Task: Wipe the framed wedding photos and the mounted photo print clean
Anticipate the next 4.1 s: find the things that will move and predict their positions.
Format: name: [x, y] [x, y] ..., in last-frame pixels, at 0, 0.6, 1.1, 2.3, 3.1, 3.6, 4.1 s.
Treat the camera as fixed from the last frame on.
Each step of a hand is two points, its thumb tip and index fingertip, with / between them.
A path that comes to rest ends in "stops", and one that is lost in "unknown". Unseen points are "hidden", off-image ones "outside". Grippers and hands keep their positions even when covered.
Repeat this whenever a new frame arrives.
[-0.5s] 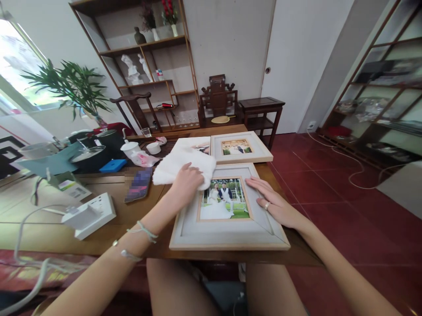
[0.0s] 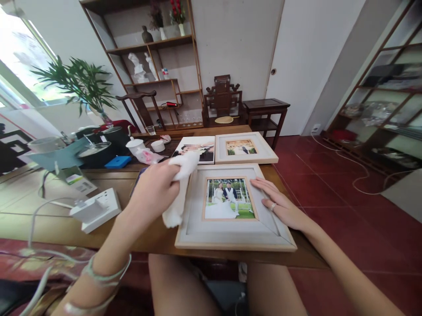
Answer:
white cleaning cloth: [181, 183] [191, 175] [182, 227] [201, 216] [203, 225] [206, 190] [221, 196]
left hand: [172, 182]/[178, 188] [203, 189]/[202, 194] [200, 255]/[203, 263] [221, 238]/[221, 238] [228, 254]/[227, 251] [228, 206]/[225, 204] [246, 222]/[241, 219]

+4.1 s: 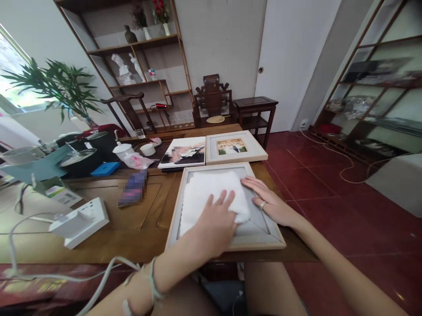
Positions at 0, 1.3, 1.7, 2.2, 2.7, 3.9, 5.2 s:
white cleaning cloth: [212, 198] [223, 238] [162, 185] [179, 177] [181, 202] [186, 229] [213, 240]
left hand: [237, 222]/[233, 220] [248, 281]/[247, 267] [161, 165]/[156, 186] [192, 185]/[194, 188] [200, 217]/[200, 222] [205, 252]/[216, 246] [241, 279]/[240, 267]
right hand: [252, 197]/[240, 182] [249, 197]/[237, 187] [252, 199]/[238, 191] [252, 198]/[238, 187] [253, 198]/[239, 183] stops

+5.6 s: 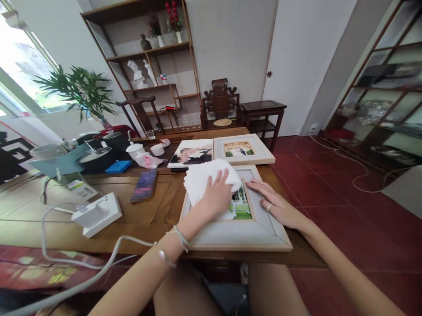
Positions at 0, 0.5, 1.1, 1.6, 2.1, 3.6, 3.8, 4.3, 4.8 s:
white cleaning cloth: [211, 182] [218, 203] [226, 211] [237, 220] [179, 203] [188, 176] [188, 181] [188, 221] [191, 178]
left hand: [232, 191]/[230, 191] [241, 228]/[238, 228] [250, 234]/[249, 228] [266, 252]/[262, 248] [179, 177]/[165, 202] [203, 187]/[201, 191] [203, 194]/[203, 197] [205, 244]/[209, 248] [202, 191]/[206, 190]

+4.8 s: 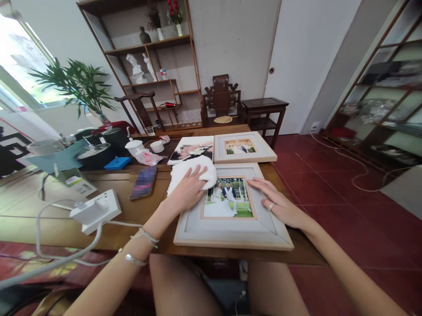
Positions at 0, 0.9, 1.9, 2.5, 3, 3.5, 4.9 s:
white cleaning cloth: [191, 176] [190, 178] [196, 187] [205, 225] [201, 178] hidden [228, 214]
left hand: [203, 188]/[207, 187] [195, 194]/[202, 194] [209, 203]/[212, 200] [225, 248]/[230, 243] [216, 189]/[219, 186] unknown

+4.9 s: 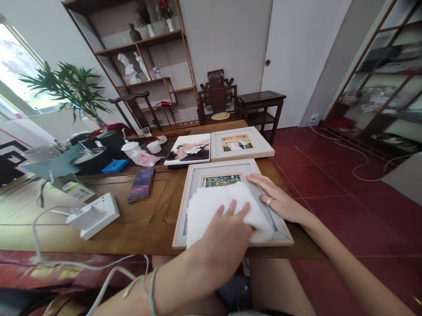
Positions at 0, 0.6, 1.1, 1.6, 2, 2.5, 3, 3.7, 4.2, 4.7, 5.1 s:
white cleaning cloth: [226, 212] [227, 167] [232, 211] [164, 202] [179, 181] [186, 174] [186, 212] [188, 172] [198, 250] [187, 177] [196, 198]
left hand: [243, 234]/[246, 232] [243, 182]/[246, 180] [251, 240]/[254, 237] [172, 179]/[166, 196] [186, 193]/[191, 195] [198, 182]/[202, 179] [204, 233]/[208, 231] [202, 180]/[204, 179] [222, 278]/[223, 273] [200, 186]/[204, 185] [213, 214]/[215, 215]
right hand: [260, 195]/[246, 178] [257, 191]/[256, 165] [257, 195]/[244, 179] [257, 195]/[243, 185] stops

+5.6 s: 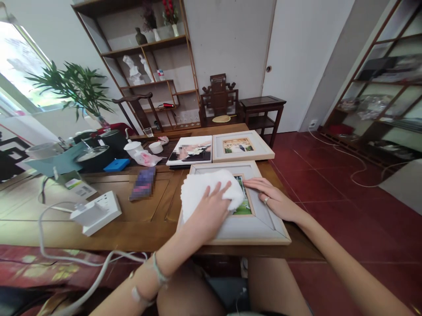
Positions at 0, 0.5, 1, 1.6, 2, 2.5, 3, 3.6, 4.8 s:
white cleaning cloth: [210, 194] [216, 182] [227, 210] [230, 182] [202, 222] [181, 165] [194, 199] [237, 192] [253, 178]
left hand: [227, 207]/[230, 206] [233, 198]/[234, 199] [250, 232]/[250, 229] [245, 201]/[247, 201] [221, 244]/[223, 245] [185, 177]/[189, 181] [207, 215]/[210, 223] [255, 205]/[254, 201] [194, 203]/[191, 188]
right hand: [256, 194]/[242, 184] [257, 194]/[243, 184] [256, 189]/[245, 177] [260, 187]/[251, 171] [254, 192]/[243, 185] [257, 193]/[243, 187] [258, 191]/[245, 184] [255, 226]/[253, 203] [263, 199]/[253, 207]

